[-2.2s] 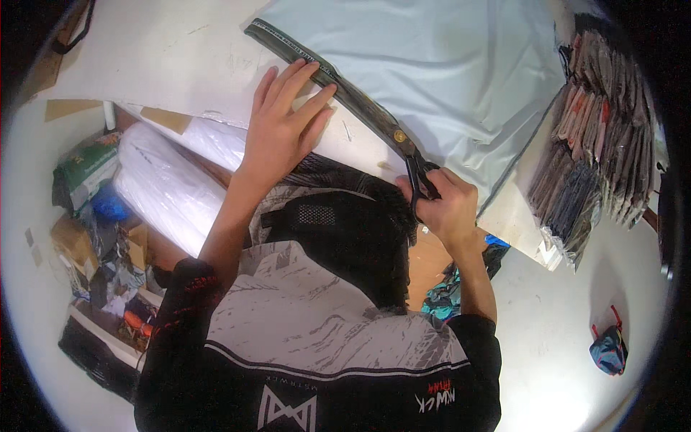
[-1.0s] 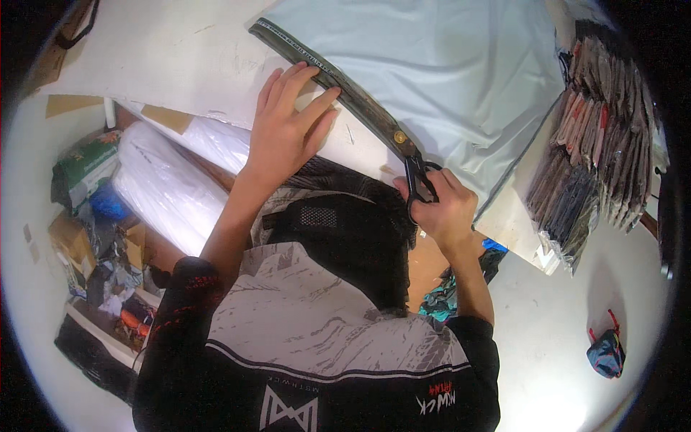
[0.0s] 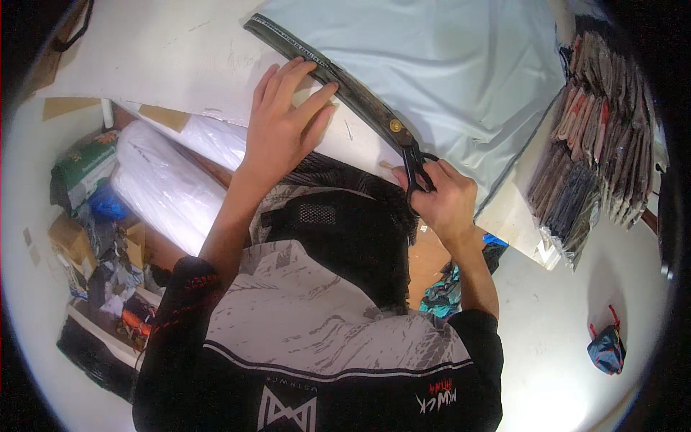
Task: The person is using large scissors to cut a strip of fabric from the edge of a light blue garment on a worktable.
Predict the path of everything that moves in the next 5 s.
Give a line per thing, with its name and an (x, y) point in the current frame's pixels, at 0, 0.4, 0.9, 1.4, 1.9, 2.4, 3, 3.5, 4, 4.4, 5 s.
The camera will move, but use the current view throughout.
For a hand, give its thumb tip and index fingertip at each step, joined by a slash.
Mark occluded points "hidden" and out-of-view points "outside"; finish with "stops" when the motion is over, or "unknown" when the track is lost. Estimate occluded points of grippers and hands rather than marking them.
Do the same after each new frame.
large black-handled scissors: (395, 126) (390, 121) (389, 122) (386, 117) (385, 113) (390, 117) (386, 112) (382, 103) (381, 100) (381, 99) (429, 134)
left hand: (327, 109)/(335, 85) (328, 110)/(335, 86) (324, 109)/(333, 84) (326, 110)/(333, 84) (326, 109)/(332, 84) (321, 85)/(323, 61) (323, 44)/(321, 40) (326, 44)/(323, 41) (331, 45)/(326, 44) (336, 45)/(328, 43) (294, 79)/(306, 50)
right hand: (400, 175)/(425, 178) (392, 167)/(420, 171) (396, 170)/(422, 173) (388, 166)/(419, 170) (389, 162)/(419, 165) (394, 166)/(421, 163) (389, 162)/(416, 160) (384, 156)/(416, 156) (387, 155)/(414, 155) (388, 156)/(418, 153) (417, 187)/(436, 194)

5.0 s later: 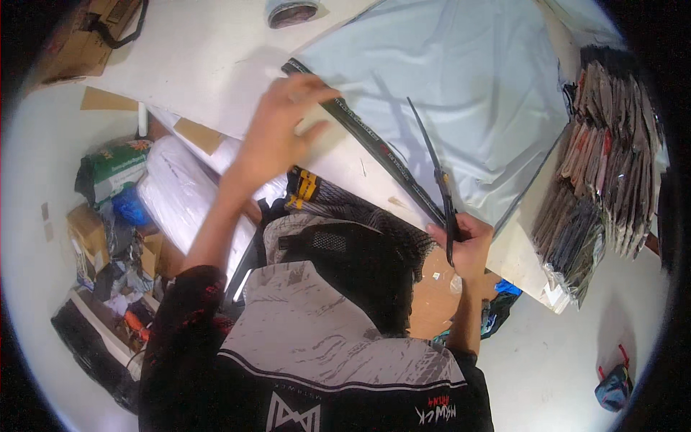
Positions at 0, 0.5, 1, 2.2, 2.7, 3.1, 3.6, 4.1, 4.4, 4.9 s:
large black-handled scissors: (439, 177) (435, 172) (428, 166) (417, 169) (403, 166) (399, 163) stops
left hand: (323, 120)/(334, 96) (368, 154)/(373, 129) (323, 184)/(332, 179) (305, 113)/(300, 106) (330, 107)/(332, 98) (335, 100)/(332, 98) (334, 99)/(333, 95) (333, 98)/(333, 94) (316, 114)/(322, 91) (320, 131)/(329, 106)
right hand: (426, 226)/(444, 233) (422, 220)/(434, 225) (415, 217)/(428, 223) (412, 224)/(425, 223) (407, 218)/(429, 209) (405, 209)/(424, 199) (402, 203)/(421, 193) (402, 204)/(421, 194) (400, 205)/(420, 197) (399, 207)/(421, 204)

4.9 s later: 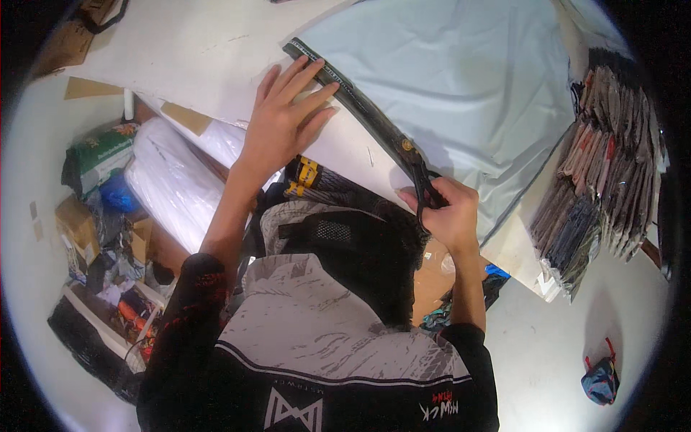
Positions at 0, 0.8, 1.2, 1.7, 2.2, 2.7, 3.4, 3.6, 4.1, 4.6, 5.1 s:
large black-handled scissors: (407, 146) (403, 141) (404, 139) (402, 137) (400, 131) stops
right hand: (405, 195)/(428, 193) (401, 189)/(429, 191) (402, 188)/(432, 193) (401, 187)/(430, 188) (399, 182)/(429, 179) (400, 179)/(428, 177) (400, 179)/(427, 173) (397, 179)/(426, 177) stops

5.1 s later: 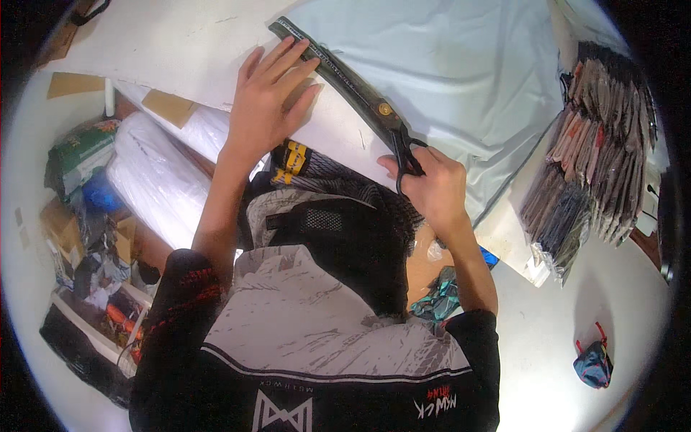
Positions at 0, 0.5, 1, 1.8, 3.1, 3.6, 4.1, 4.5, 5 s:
large black-handled scissors: (384, 110) (396, 119) (396, 119) (402, 120) (403, 143) (395, 142) (392, 142) (395, 145) (401, 147)
left hand: (313, 88)/(316, 61) (321, 60)/(320, 40) (303, 36)/(303, 32) (334, 87)/(331, 61) (329, 68)/(333, 57) (327, 62)/(327, 55) (313, 96)/(324, 69) stops
right hand: (386, 162)/(414, 164) (391, 173)/(411, 173) (386, 172)/(404, 174) (392, 173)/(407, 177) (394, 200)/(418, 204) (389, 199)/(419, 201) (390, 194)/(416, 193) stops

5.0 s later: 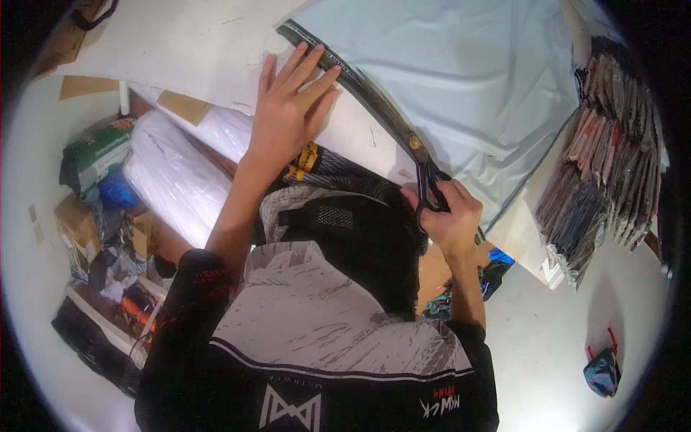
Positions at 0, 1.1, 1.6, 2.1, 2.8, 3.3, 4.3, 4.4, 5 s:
large black-handled scissors: (415, 144) (409, 135) (406, 132) (406, 132) (438, 127) (452, 126) (513, 188) (535, 229) (546, 273)
right hand: (408, 191)/(431, 187) (408, 184)/(429, 184) (403, 181)/(427, 180) (403, 181)/(427, 185) (419, 178)/(436, 179) (431, 173)/(442, 178) (468, 223)/(467, 229) (493, 247)/(486, 250) (514, 277)/(505, 283)

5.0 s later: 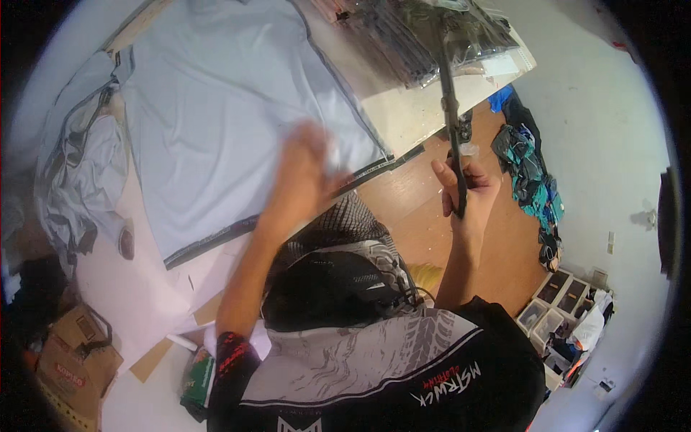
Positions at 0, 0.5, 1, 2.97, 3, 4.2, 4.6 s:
large black-handled scissors: (450, 105) (435, 111) (395, 110) (394, 120) (394, 120) (394, 120) (385, 105)
light blue garment with dark hem: (238, 113) (237, 113) (232, 115) (200, 126) (198, 125) (171, 167) (170, 165)
left hand: (348, 188)/(348, 157) (370, 194)/(375, 174) (282, 209)/(278, 175) (161, 245)/(166, 237) (159, 246)/(164, 238) (177, 247)/(161, 229) (187, 246)/(163, 222)
right hand: (432, 160)/(440, 172) (420, 164)/(430, 177) (392, 162)/(404, 169) (374, 60)/(359, 57) (376, 58)/(361, 56) (423, 138)/(429, 123) (419, 134)/(421, 119)

